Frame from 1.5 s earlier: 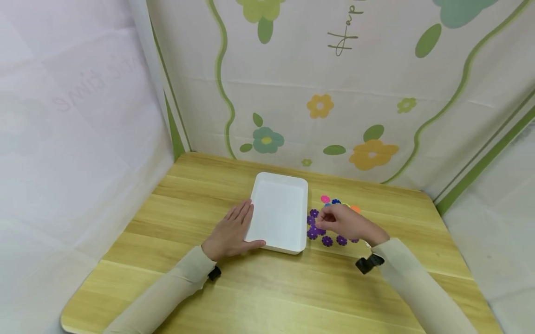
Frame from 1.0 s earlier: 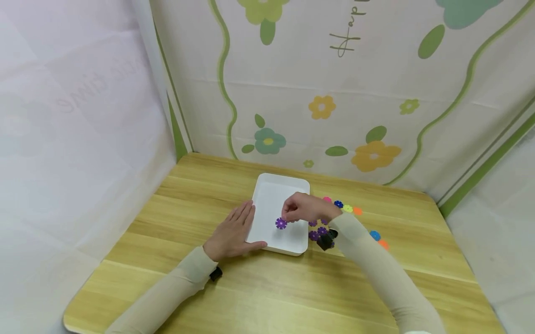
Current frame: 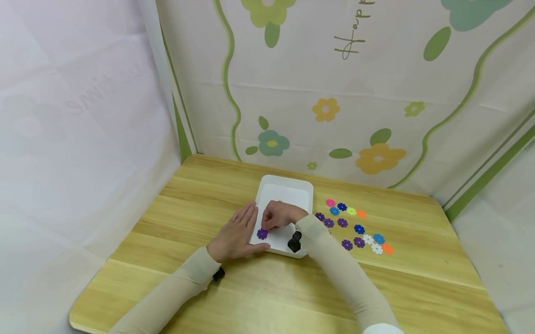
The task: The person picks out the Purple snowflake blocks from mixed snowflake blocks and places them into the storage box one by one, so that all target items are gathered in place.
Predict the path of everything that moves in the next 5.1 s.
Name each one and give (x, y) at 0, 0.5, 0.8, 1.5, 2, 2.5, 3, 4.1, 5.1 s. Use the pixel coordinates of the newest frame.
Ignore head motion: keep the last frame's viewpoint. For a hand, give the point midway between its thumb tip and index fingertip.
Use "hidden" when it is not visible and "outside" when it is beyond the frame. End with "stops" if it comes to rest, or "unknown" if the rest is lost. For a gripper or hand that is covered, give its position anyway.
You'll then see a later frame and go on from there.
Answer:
purple snowflake block: (316, 224) (316, 224) (316, 224) (316, 224) (316, 223) (325, 228) (322, 218) (269, 216) (265, 221)
right hand: (264, 230) (276, 222) (301, 211) (315, 225) (313, 226) (327, 229) (327, 217) (272, 214) (278, 213)

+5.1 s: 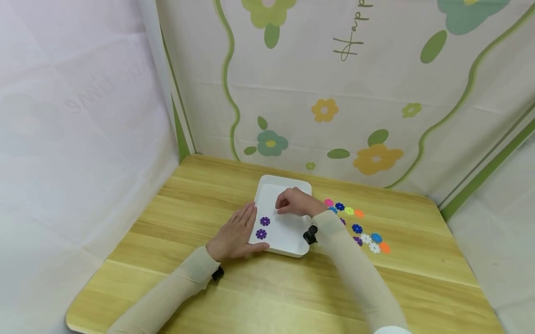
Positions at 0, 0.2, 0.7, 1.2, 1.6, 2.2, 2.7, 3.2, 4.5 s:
purple snowflake block: (316, 237) (316, 237) (316, 237) (315, 237) (315, 236) (321, 232) (317, 215) (289, 210) (269, 210)
right hand: (277, 213) (291, 208) (319, 218) (315, 239) (314, 240) (322, 232) (318, 215) (291, 208) (273, 205)

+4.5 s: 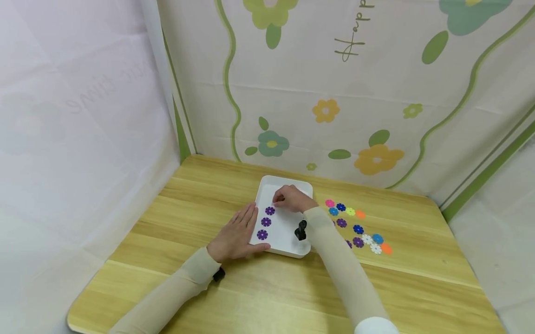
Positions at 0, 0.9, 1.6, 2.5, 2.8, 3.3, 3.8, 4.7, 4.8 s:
purple snowflake block: (320, 217) (320, 217) (321, 217) (319, 215) (321, 211) (315, 197) (284, 198) (273, 201) (273, 201)
right hand: (274, 206) (322, 213) (321, 219) (321, 217) (323, 213) (317, 198) (285, 198) (273, 198) (274, 197)

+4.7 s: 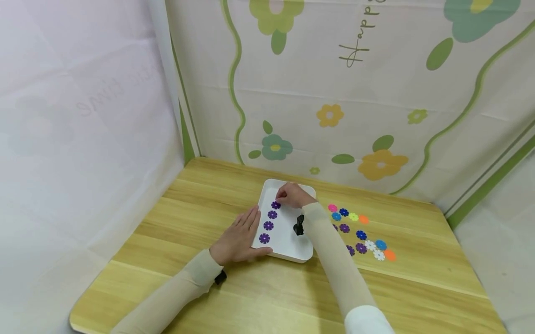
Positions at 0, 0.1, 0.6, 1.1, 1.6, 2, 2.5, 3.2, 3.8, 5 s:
purple snowflake block: (333, 228) (333, 228) (333, 228) (333, 228) (333, 228) (333, 228) (335, 227) (327, 204) (293, 194) (279, 195)
right hand: (276, 202) (277, 201) (301, 199) (333, 217) (333, 232) (331, 232) (334, 229) (332, 205) (296, 193) (286, 193)

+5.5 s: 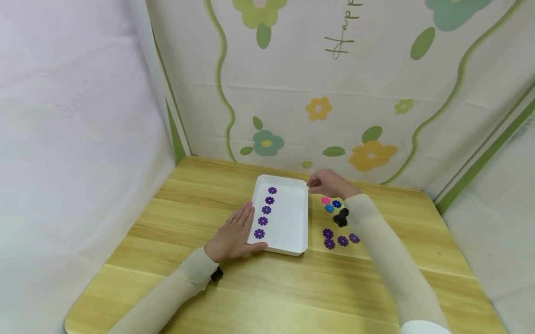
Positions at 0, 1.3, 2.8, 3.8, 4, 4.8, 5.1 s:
purple snowflake block: (328, 233) (327, 232) (296, 227) (289, 240) stops
right hand: (309, 191) (328, 236) (297, 225) (289, 236) (295, 231) (332, 242) (330, 247)

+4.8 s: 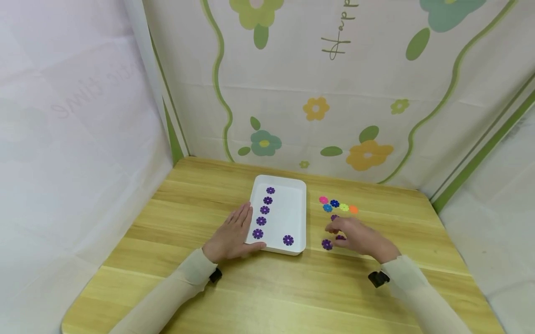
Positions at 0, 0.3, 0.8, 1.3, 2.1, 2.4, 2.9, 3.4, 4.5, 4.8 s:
purple snowflake block: (327, 244) (327, 244) (326, 244) (328, 242) (326, 223) (312, 214) (291, 217) (288, 224) stops
right hand: (330, 241) (328, 246) (326, 247) (327, 247) (329, 224) (315, 214) (291, 217) (287, 223) (317, 221) (335, 231)

